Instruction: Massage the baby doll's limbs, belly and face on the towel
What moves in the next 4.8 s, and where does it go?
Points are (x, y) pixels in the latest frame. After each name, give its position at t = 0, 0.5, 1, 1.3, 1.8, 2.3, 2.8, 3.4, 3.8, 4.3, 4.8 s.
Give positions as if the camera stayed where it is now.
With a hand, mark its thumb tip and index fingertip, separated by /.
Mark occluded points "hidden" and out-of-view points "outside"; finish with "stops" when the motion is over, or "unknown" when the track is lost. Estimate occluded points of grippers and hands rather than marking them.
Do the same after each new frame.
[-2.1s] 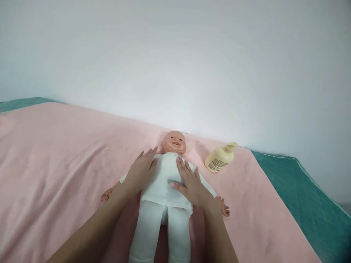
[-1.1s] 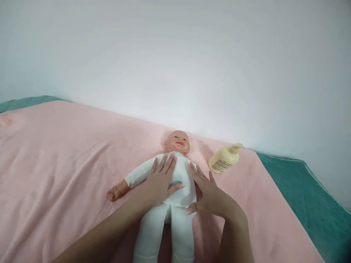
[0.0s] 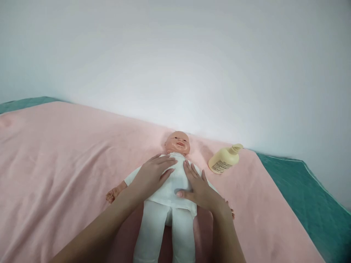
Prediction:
baby doll in white outfit: (171, 194) (171, 194) (171, 194) (171, 194) (171, 195) (171, 195) (170, 193) (171, 195) (171, 195) (172, 204) (174, 206)
left hand: (172, 168)/(177, 162) (190, 201)/(196, 188) (179, 177)/(180, 159) (169, 166)/(171, 154) (157, 161)/(162, 154) (158, 161)/(161, 153) (158, 160)/(161, 153) (138, 173)/(141, 161) (114, 200)/(111, 192) (123, 177)/(120, 162) (169, 201)/(176, 180)
right hand: (176, 188)/(184, 162) (186, 203)/(193, 165) (179, 204)/(184, 167) (167, 220)/(172, 173) (162, 194)/(162, 168) (171, 178)/(181, 157) (176, 174)/(186, 157) (236, 217)/(229, 202) (224, 216)/(231, 205) (234, 206)/(240, 196) (191, 206)/(187, 193)

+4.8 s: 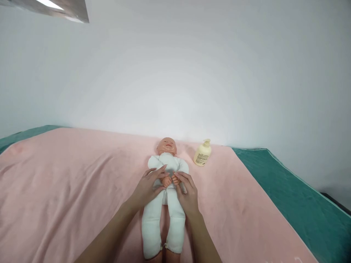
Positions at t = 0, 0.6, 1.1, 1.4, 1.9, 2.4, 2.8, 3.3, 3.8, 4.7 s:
left hand: (163, 184)/(166, 167) (144, 169)/(143, 159) (118, 170)/(120, 170) (129, 166)/(126, 166) (158, 182)/(164, 176) (150, 174)/(149, 167) (118, 168)/(122, 166) (132, 166)/(130, 163) (156, 180)/(162, 176) (123, 163)/(124, 162)
right hand: (178, 182)/(174, 173) (197, 175)/(203, 168) (206, 177)/(207, 175) (203, 174)/(209, 171) (176, 183)/(173, 175) (190, 176)/(196, 169) (207, 176)/(209, 173) (205, 175)/(207, 173) (177, 183)/(177, 176) (207, 175)/(209, 172)

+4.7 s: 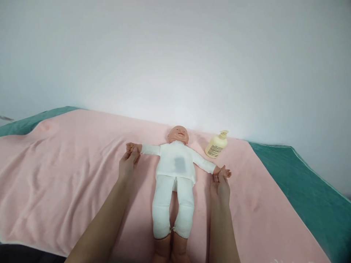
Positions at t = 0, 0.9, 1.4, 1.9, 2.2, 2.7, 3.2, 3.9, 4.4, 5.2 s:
left hand: (137, 148)/(137, 147) (161, 162)/(161, 154) (171, 169)/(178, 164) (156, 156)/(155, 149) (130, 151)/(134, 149) (134, 150)/(134, 148) (168, 168)/(171, 164) (167, 167)/(170, 160) (130, 153)/(133, 151) (159, 158)/(158, 152)
right hand: (221, 169)/(222, 165) (208, 168)/(214, 163) (187, 172)/(185, 165) (205, 167)/(211, 161) (220, 169)/(222, 165) (219, 168)/(222, 165) (192, 171)/(195, 164) (192, 170)/(195, 162) (222, 169)/(223, 166) (205, 168)/(211, 161)

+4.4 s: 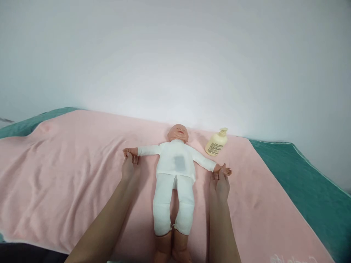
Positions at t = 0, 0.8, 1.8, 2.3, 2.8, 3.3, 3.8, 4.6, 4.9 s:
left hand: (130, 152)/(133, 151) (158, 157)/(157, 150) (156, 157)/(154, 149) (131, 148)/(133, 151) (141, 148)/(138, 144) (169, 169)/(174, 165) (170, 169)/(177, 164) (135, 151)/(133, 152) (138, 148)/(139, 149)
right hand: (222, 167)/(224, 163) (205, 166)/(211, 159) (202, 166)/(208, 158) (225, 166)/(224, 163) (223, 166)/(225, 164) (187, 171)/(185, 164) (184, 171)/(180, 166) (222, 167)/(222, 167) (222, 166)/(223, 164)

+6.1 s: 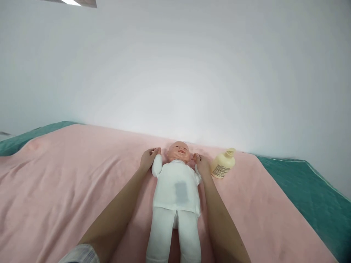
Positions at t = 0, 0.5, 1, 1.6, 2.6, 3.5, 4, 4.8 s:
left hand: (159, 148)/(159, 150) (150, 156)/(142, 148) (140, 204)/(132, 188) (140, 187)/(132, 175) (162, 150)/(160, 151) (136, 191)/(131, 180) (141, 212)/(141, 200) (150, 149)/(149, 149)
right hand: (197, 151)/(193, 156) (208, 169)/(209, 161) (207, 221)/(212, 201) (216, 205)/(218, 192) (199, 153)/(195, 155) (211, 196)/(214, 185) (206, 223)/(207, 205) (210, 162)/(207, 156)

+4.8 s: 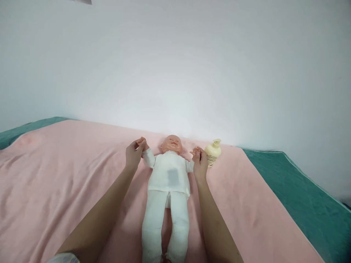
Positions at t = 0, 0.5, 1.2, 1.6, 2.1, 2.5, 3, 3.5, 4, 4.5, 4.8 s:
left hand: (145, 141)/(144, 141) (156, 142)/(154, 149) (153, 144)/(152, 140) (138, 167)/(135, 161) (136, 194)/(137, 184) (138, 179)/(131, 165) (147, 138)/(146, 136) (155, 141)/(155, 146) (145, 140)/(144, 139) unknown
right hand: (199, 151)/(197, 146) (188, 144)/(185, 148) (191, 150)/(194, 145) (195, 171)/(198, 163) (192, 200)/(202, 185) (202, 185)/(203, 176) (200, 149)/(197, 146) unknown

